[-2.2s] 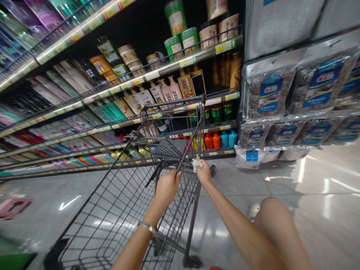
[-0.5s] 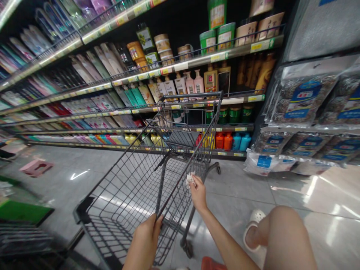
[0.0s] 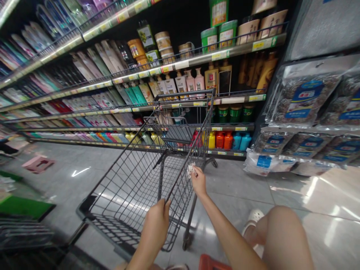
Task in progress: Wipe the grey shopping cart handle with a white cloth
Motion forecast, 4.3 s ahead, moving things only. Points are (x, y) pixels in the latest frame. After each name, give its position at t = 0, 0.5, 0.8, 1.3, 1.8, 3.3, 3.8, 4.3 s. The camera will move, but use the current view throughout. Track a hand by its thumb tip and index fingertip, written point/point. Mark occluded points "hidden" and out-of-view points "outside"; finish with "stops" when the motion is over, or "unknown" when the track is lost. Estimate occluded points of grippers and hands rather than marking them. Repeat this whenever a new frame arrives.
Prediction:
grey wire shopping cart: (153, 171) (153, 162) (155, 161) (154, 161) (157, 158) (155, 161) (154, 158) (155, 158)
crumpled white cloth: (192, 170) (189, 168) (186, 182) (173, 212) (179, 200) (181, 189) (184, 199) (188, 208)
left hand: (168, 201)/(167, 213) (171, 189)/(172, 200) stops
right hand: (192, 172)/(189, 166) (190, 171)/(188, 167) (185, 187)/(184, 183) (172, 220)/(171, 216) (180, 204)/(180, 202) (180, 192)/(179, 189) (185, 208)/(179, 199) (187, 211)/(186, 207)

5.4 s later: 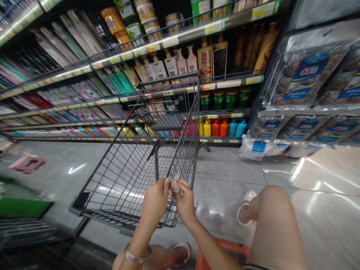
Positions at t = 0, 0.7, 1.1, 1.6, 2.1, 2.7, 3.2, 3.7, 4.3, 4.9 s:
grey wire shopping cart: (145, 152) (147, 149) (148, 148) (149, 148) (146, 151) (147, 150) (149, 146) (151, 144) (150, 150) (147, 149)
crumpled white cloth: (175, 185) (183, 189) (185, 189) (189, 184) (187, 187) (184, 180) (187, 182) (190, 184) (191, 178) (187, 165)
left hand: (168, 180)/(167, 192) (168, 180)/(168, 191) (168, 180)/(168, 192) (168, 179)/(168, 192) (168, 179)/(168, 192) (168, 180)/(168, 192) (169, 180)/(168, 192) (169, 180)/(168, 192) (168, 175)/(166, 188) (175, 159)/(174, 164)
right hand: (174, 189)/(169, 185) (183, 196)/(180, 190) (185, 195)/(183, 191) (188, 190)/(188, 180) (185, 188)/(185, 188) (182, 180)/(182, 179) (186, 183)/(186, 182) (188, 184)/(188, 183) (188, 177)/(189, 177) (184, 168)/(184, 167)

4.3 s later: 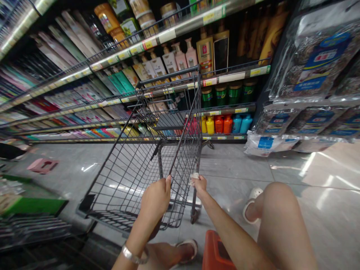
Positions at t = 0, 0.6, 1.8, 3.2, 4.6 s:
crumpled white cloth: (194, 178) (189, 165) (197, 160) (188, 210) (193, 196)
left hand: (169, 177)/(168, 191) (176, 160)/(176, 165) (177, 161)/(177, 169) (178, 160)/(180, 169) (179, 160)/(180, 169)
right hand: (191, 176)/(192, 177) (187, 168)/(186, 166) (196, 163)/(194, 160) (187, 212)/(185, 207) (189, 195)/(191, 193)

